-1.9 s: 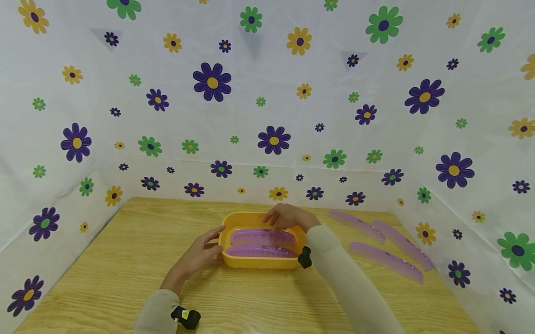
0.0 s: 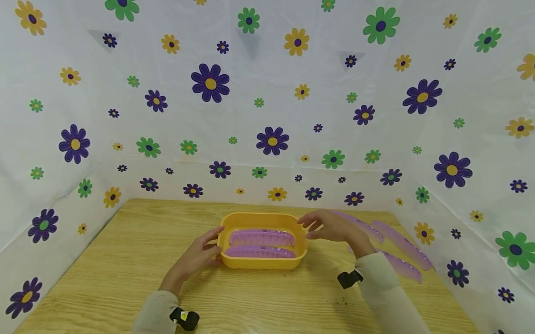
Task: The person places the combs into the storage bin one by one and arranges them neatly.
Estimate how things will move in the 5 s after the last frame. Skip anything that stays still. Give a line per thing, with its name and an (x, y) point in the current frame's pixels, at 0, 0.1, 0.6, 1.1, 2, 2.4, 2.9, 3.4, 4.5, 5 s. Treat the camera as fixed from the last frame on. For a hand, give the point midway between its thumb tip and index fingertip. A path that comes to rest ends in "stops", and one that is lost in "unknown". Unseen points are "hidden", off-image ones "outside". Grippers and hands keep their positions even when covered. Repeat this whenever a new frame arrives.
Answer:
right hand: (303, 228) (306, 230) (323, 240) (339, 244) (354, 245) (363, 245) (372, 247) (377, 250) stops

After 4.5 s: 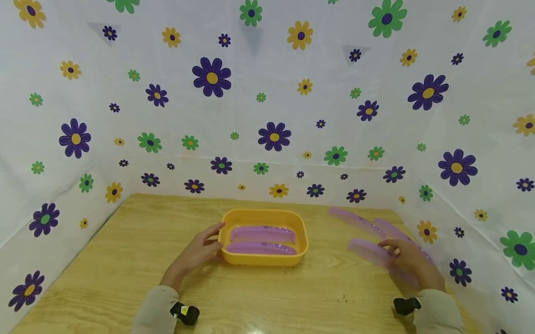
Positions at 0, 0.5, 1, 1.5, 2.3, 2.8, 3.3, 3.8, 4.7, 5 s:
translucent purple comb: (385, 258) (384, 259) (382, 257) (379, 253) (375, 251) (369, 245) (364, 239) (357, 235) (344, 230) (339, 227)
right hand: (382, 250) (379, 248) (376, 246) (373, 241) (369, 239) (362, 233) (356, 227) (350, 224) (338, 218) (333, 216)

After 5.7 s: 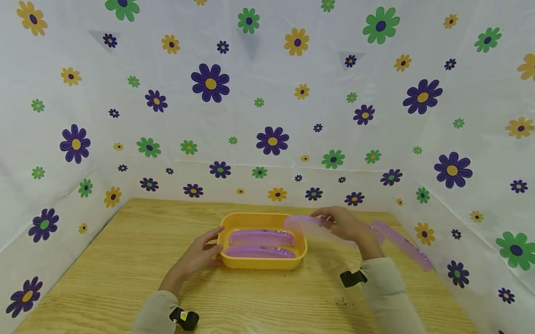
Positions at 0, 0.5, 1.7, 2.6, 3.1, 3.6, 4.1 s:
translucent purple comb: (322, 228) (311, 229) (288, 234) (273, 235) (266, 239) (263, 242) (261, 245)
right hand: (316, 218) (308, 220) (289, 224) (276, 226) (270, 229) (265, 230) (261, 234)

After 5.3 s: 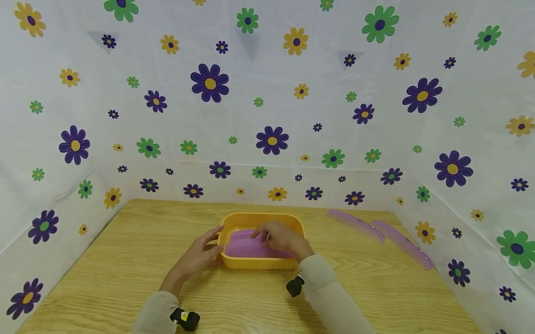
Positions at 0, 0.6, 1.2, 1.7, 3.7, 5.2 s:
right hand: (261, 238) (260, 241) (261, 242) (261, 243) (263, 241) (284, 231)

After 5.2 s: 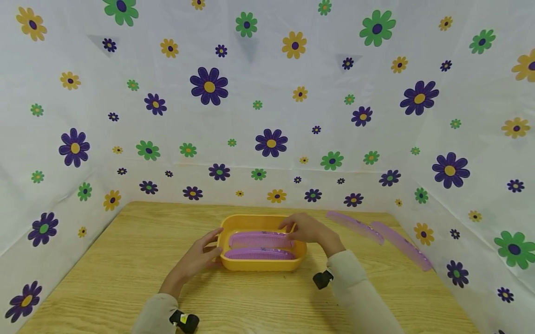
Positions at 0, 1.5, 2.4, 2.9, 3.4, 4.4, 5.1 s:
right hand: (284, 232) (306, 227) (322, 226) (329, 228) (336, 227) (347, 224) (353, 222)

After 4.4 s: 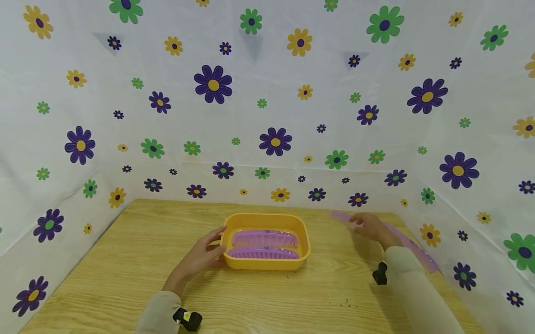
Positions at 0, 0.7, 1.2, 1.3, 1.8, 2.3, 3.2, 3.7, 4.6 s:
translucent purple comb: (357, 224) (358, 224) (359, 224) (358, 223) (358, 227) (356, 231) (354, 233) (351, 228) (338, 221)
right hand: (351, 224) (357, 222) (357, 222) (357, 221) (359, 225) (357, 228) (357, 223) (353, 218) (340, 210)

